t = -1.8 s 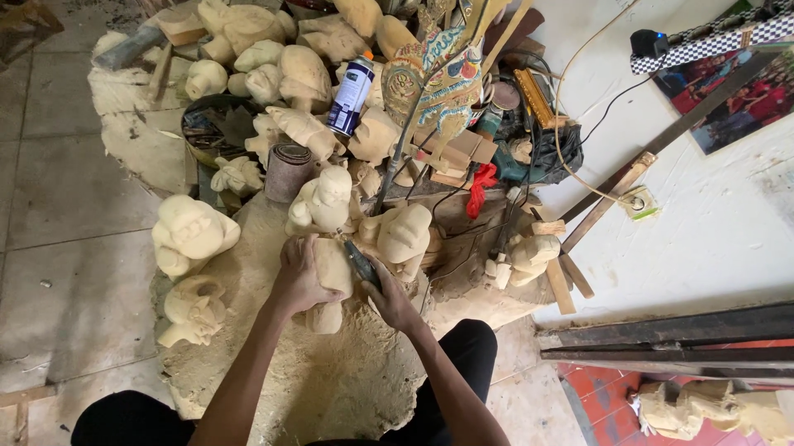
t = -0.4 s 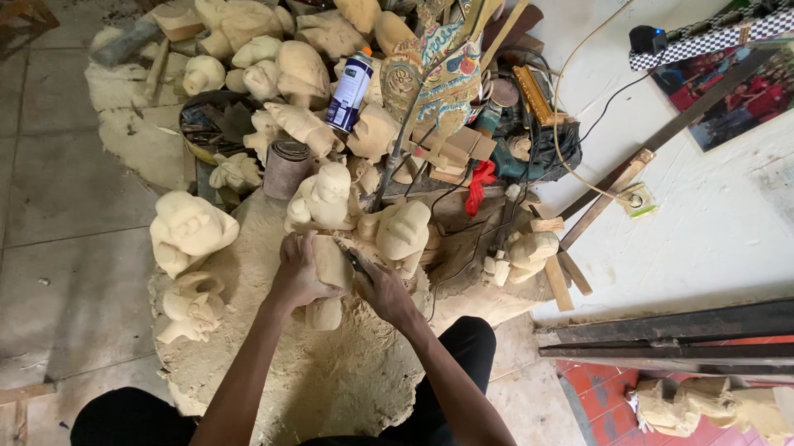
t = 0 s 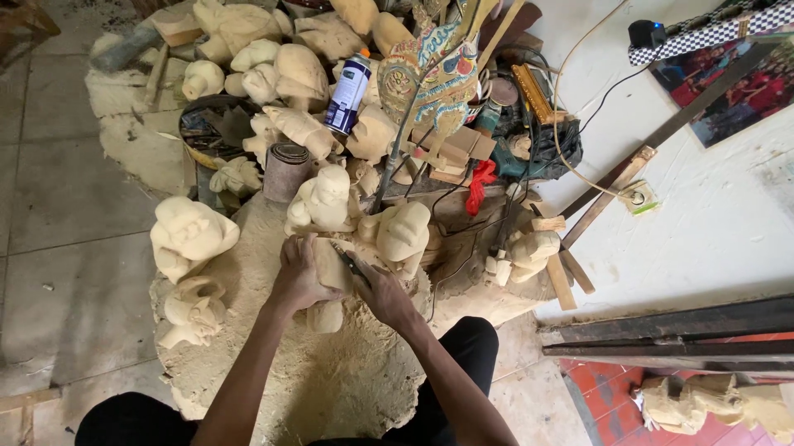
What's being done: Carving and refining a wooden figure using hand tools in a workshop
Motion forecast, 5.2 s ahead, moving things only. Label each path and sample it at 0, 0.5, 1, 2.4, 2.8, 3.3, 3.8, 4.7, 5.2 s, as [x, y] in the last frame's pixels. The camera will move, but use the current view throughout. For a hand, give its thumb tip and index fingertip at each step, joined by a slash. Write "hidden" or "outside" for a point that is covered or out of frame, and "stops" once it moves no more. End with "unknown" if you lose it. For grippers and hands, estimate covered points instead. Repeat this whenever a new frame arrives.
right hand: [353, 286]/[349, 261] [348, 280]/[345, 257] [348, 266]/[346, 246] [354, 266]/[354, 263] [356, 270]/[355, 263] [354, 272]/[348, 263] [357, 276]/[349, 263] [350, 261]/[348, 251] [350, 256]/[345, 241]

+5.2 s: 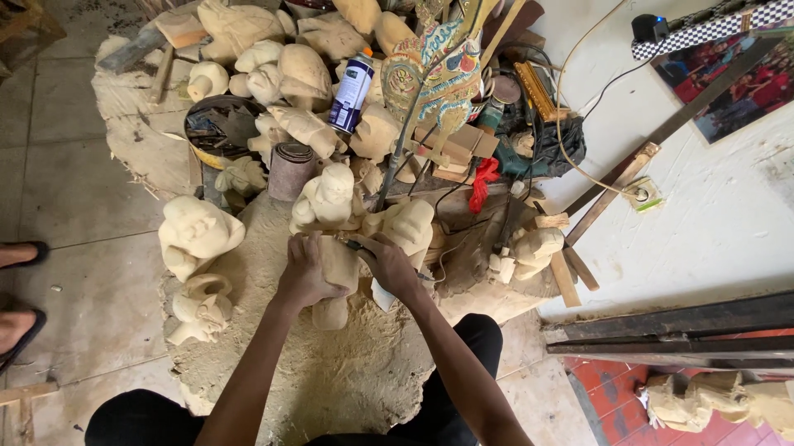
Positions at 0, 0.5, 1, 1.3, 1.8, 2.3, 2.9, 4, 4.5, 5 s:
dark handheld rotary carving tool: [361, 249] [359, 255] [366, 252] [363, 255] [368, 254] [369, 257] [375, 253] [372, 247] [374, 250] [372, 264]
right hand: [355, 250]/[351, 236] [349, 257]/[346, 247] [362, 255]/[361, 243] [361, 260]/[359, 245] [365, 258]/[363, 242] [366, 261]/[363, 246] [375, 256]/[370, 239] [368, 250]/[365, 234] [370, 252]/[365, 236] [369, 265]/[365, 252]

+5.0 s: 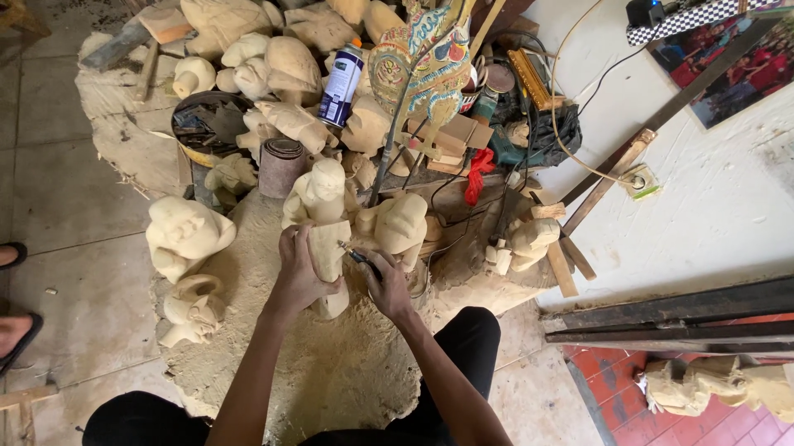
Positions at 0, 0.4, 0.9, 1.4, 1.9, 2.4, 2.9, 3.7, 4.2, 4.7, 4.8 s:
right hand: [361, 263]/[356, 250] [363, 267]/[358, 253] [365, 263]/[361, 249] [361, 265]/[361, 253] [362, 268]/[357, 254] [360, 269]/[357, 254] [365, 260]/[363, 245] [366, 262]/[363, 246] [368, 252]/[363, 235] [363, 251]/[358, 234] [362, 250]/[357, 232]

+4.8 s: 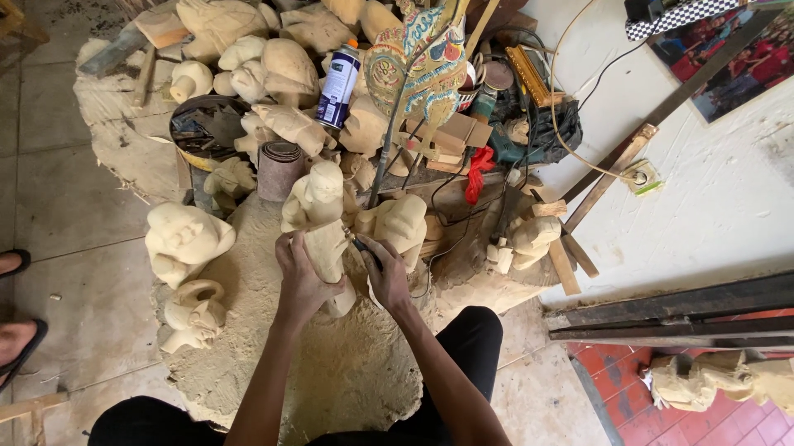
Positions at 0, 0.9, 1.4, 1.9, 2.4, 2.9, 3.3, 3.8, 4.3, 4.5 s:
dark handheld rotary carving tool: [365, 249] [362, 244] [359, 245] [358, 244] [361, 243] [364, 241] [359, 246] [357, 258] [366, 267] [367, 270]
right hand: [362, 252]/[358, 234] [358, 245]/[354, 230] [356, 247]/[352, 233] [355, 246]/[349, 232] [355, 245]/[355, 234] [358, 245]/[355, 233] [352, 250]/[350, 240] [351, 263]/[349, 256] [359, 273]/[357, 267] [360, 275]/[356, 266]

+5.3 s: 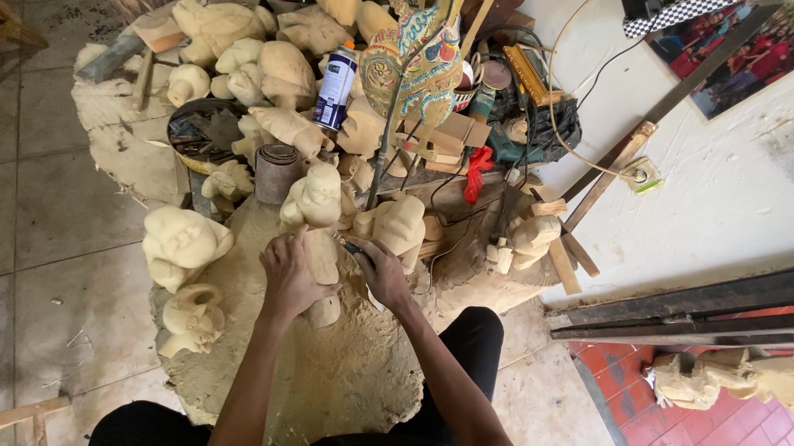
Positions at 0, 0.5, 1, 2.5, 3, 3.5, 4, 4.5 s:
right hand: [355, 256]/[349, 241] [345, 249]/[340, 238] [341, 249]/[337, 239] [344, 254]/[339, 243] [341, 250]/[338, 242] [338, 247]/[336, 239] [339, 250]/[334, 240] [355, 249]/[353, 235]

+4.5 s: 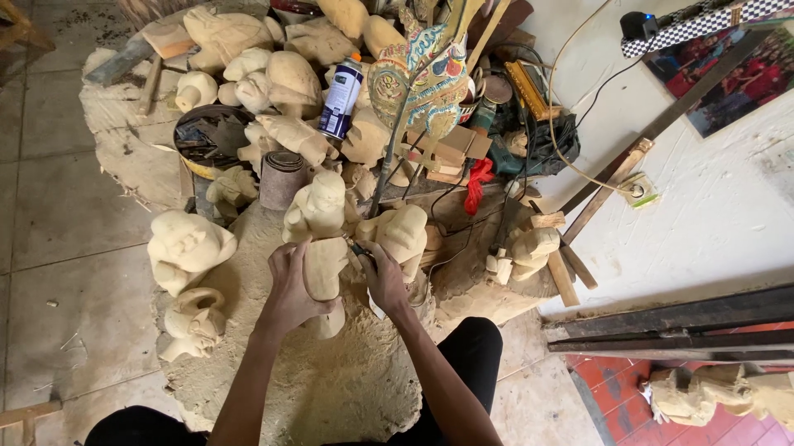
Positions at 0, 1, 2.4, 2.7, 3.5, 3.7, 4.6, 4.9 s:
dark handheld rotary carving tool: [362, 253] [360, 258] [364, 264] [363, 265] [362, 265] [362, 266] [360, 270] [358, 271]
left hand: [334, 309]/[309, 240] [334, 307]/[308, 241] [340, 302]/[306, 245] [338, 301]/[302, 243] [339, 299]/[305, 243] [340, 296]/[305, 242] stops
right hand: [360, 257]/[358, 243] [359, 262]/[357, 251] [359, 266]/[358, 255] [360, 267]/[357, 260] [360, 268]/[358, 259] [359, 268]/[357, 261] [357, 272]/[355, 264] [355, 273]/[352, 265]

